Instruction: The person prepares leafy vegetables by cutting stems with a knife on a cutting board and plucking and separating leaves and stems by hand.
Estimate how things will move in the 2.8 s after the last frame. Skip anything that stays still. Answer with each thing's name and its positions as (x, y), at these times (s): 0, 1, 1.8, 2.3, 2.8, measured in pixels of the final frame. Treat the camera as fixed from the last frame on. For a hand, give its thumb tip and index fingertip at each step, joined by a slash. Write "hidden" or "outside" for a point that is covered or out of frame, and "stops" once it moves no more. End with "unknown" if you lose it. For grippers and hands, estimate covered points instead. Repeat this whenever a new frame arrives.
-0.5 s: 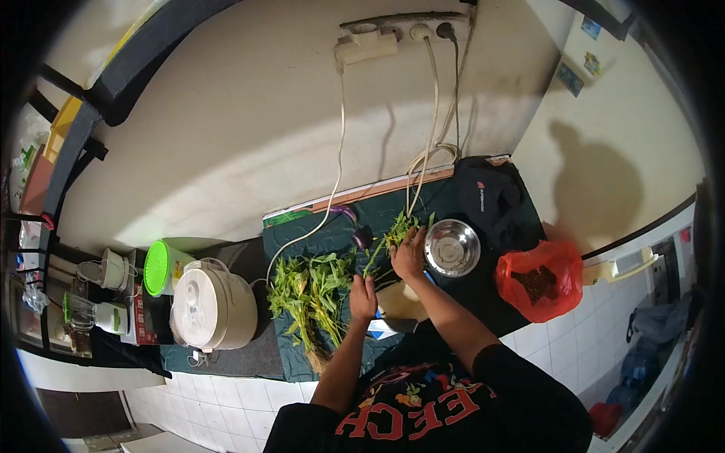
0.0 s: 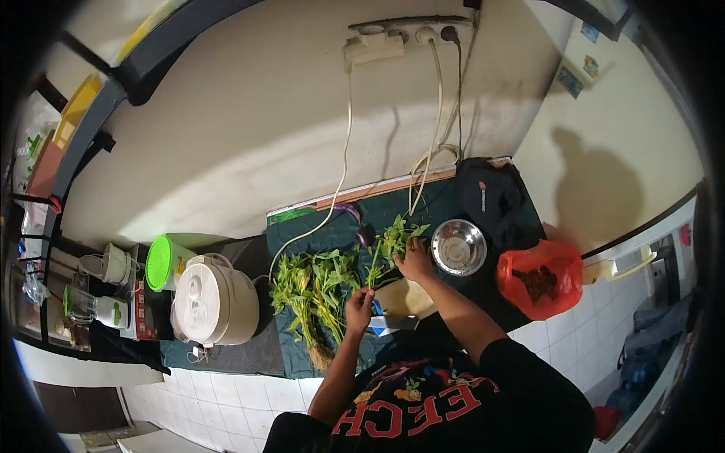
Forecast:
kitchen knife with dark handle: (401, 323) (409, 328) (414, 321) (416, 313) (466, 315)
single green vegetable stem: (373, 270) (392, 304) (405, 311) (400, 313) (416, 303)
left hand: (373, 291)/(373, 289) (374, 325)/(372, 321) (392, 325)/(389, 321) (387, 330)/(385, 324) (419, 312)/(418, 305)
right hand: (396, 255)/(412, 236) (439, 351)/(447, 341) (423, 347)/(431, 347) (426, 339)/(434, 340) (473, 351)/(476, 353)

